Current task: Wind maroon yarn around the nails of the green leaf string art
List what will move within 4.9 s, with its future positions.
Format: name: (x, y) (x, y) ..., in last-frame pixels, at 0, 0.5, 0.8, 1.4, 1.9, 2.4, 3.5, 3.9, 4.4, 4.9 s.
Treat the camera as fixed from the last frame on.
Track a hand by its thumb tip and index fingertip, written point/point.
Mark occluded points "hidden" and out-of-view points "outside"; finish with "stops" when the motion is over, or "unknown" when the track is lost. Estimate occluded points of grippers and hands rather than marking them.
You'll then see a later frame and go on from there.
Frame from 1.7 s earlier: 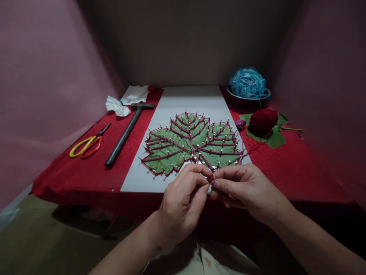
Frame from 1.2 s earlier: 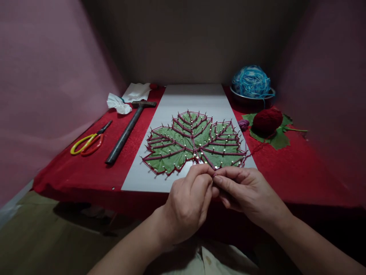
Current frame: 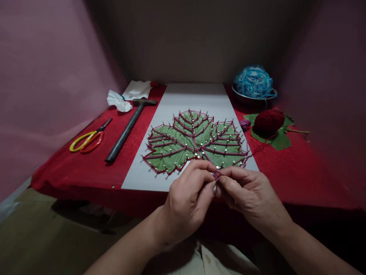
maroon yarn strand: (216, 176) (214, 175) (213, 176) (215, 173) (216, 169) (214, 170) (214, 169) stops
left hand: (211, 182)/(219, 189) (210, 178)/(211, 184) (213, 179)/(210, 177) (210, 176)/(212, 181) (211, 174)/(215, 178) (211, 172)/(213, 180) (212, 171)/(214, 178) (212, 169)/(214, 175) (210, 168)/(210, 176) (210, 169)/(209, 175)
right hand: (216, 176)/(218, 191) (216, 177)/(211, 186) (217, 180)/(210, 184) (219, 177)/(213, 181) (218, 176)/(210, 175) (216, 179)/(209, 175) (215, 169)/(216, 170) (216, 167)/(216, 167) (214, 167)/(217, 169) (210, 170)/(213, 171)

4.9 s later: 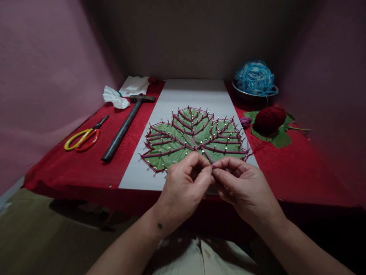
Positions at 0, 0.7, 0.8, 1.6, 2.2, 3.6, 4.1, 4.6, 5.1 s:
maroon yarn strand: (212, 167) (215, 169) (216, 171) (214, 169) (217, 174) (212, 174) (211, 171) stops
left hand: (211, 168)/(209, 174) (216, 170)/(214, 173) (215, 171)/(214, 174) (210, 173)/(211, 179) (212, 178)/(218, 182) (206, 175)/(210, 179) (207, 171)/(210, 173) (208, 172)/(213, 178) (207, 173)/(211, 177)
right hand: (210, 169)/(214, 170) (217, 172)/(219, 173) (217, 173)/(218, 173) (216, 173)/(214, 175) (218, 174)/(219, 172) (213, 177)/(212, 176) (214, 173)/(214, 175) stops

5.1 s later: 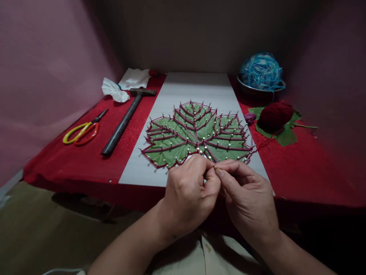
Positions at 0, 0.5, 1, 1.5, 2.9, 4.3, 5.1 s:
left hand: (209, 170)/(214, 174) (207, 167)/(212, 171) (210, 171)/(211, 167) (209, 170)/(214, 172) (208, 165)/(211, 165) stops
right hand: (216, 171)/(217, 171) (217, 165)/(218, 167) (216, 163)/(218, 166) (217, 166)/(217, 169) (213, 171)/(213, 162) (213, 165)/(218, 168) (215, 165)/(219, 169)

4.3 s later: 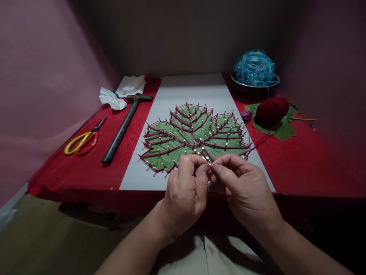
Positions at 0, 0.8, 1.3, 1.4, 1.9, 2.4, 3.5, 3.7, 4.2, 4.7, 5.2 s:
left hand: (205, 167)/(206, 165) (205, 168)/(207, 164) (208, 171)/(210, 171) (207, 170)/(210, 170) (207, 170)/(210, 170) (206, 168)/(208, 169) (205, 169)/(209, 171) (204, 169)/(205, 171) (202, 167)/(204, 171) (207, 172)/(208, 174) (210, 172)/(212, 160)
right hand: (209, 166)/(214, 168) (211, 165)/(215, 169) (212, 167)/(214, 171) (214, 166)/(212, 168) (216, 166)/(213, 169) (218, 165)/(212, 166) (208, 170)/(209, 168) (207, 169)/(209, 169) (206, 169)/(211, 169) (206, 174)/(212, 173) (211, 166)/(217, 171)

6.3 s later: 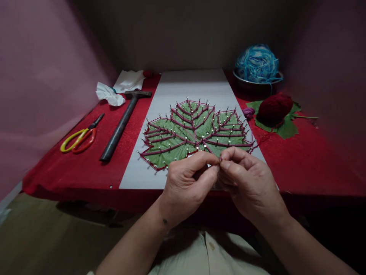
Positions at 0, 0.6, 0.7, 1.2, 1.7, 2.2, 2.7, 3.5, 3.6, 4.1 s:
maroon yarn strand: (220, 163) (224, 167) (223, 166) (222, 163) (225, 159) (224, 153) (223, 143) (237, 141) (236, 141) (234, 145)
left hand: (216, 166)/(221, 170) (218, 165)/(221, 174) (218, 165)/(221, 174) (220, 166)/(225, 171) (221, 166)/(228, 167) (217, 156)/(226, 156) (216, 146)/(226, 146) (233, 142)/(236, 148) (231, 142)/(235, 147) (231, 144)/(232, 149)
right hand: (218, 159)/(222, 163) (230, 159)/(223, 159) (227, 160)/(222, 159) (224, 158)/(226, 163) (227, 154)/(229, 159) (230, 154)/(226, 147) (292, 134)/(276, 126) (248, 138)/(237, 124) (239, 145)/(230, 130) (234, 142)/(235, 149)

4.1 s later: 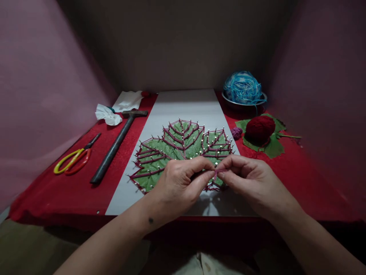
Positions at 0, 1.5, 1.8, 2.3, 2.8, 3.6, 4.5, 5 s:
maroon yarn strand: (216, 173) (219, 175) (224, 181) (230, 191) (232, 189) (234, 188) (245, 177) (248, 168)
left hand: (212, 172)/(215, 177) (214, 175)/(220, 175) (218, 180)/(219, 184) (222, 191)/(227, 198) (229, 192)/(231, 197) (232, 190)/(232, 197) (156, 134)/(159, 132) (159, 137)/(161, 140)
right hand: (215, 171)/(217, 176) (222, 174)/(223, 180) (221, 177)/(222, 186) (232, 192)/(232, 196) (237, 192)/(238, 191) (239, 190)/(241, 190) (262, 190)/(261, 179) unknown

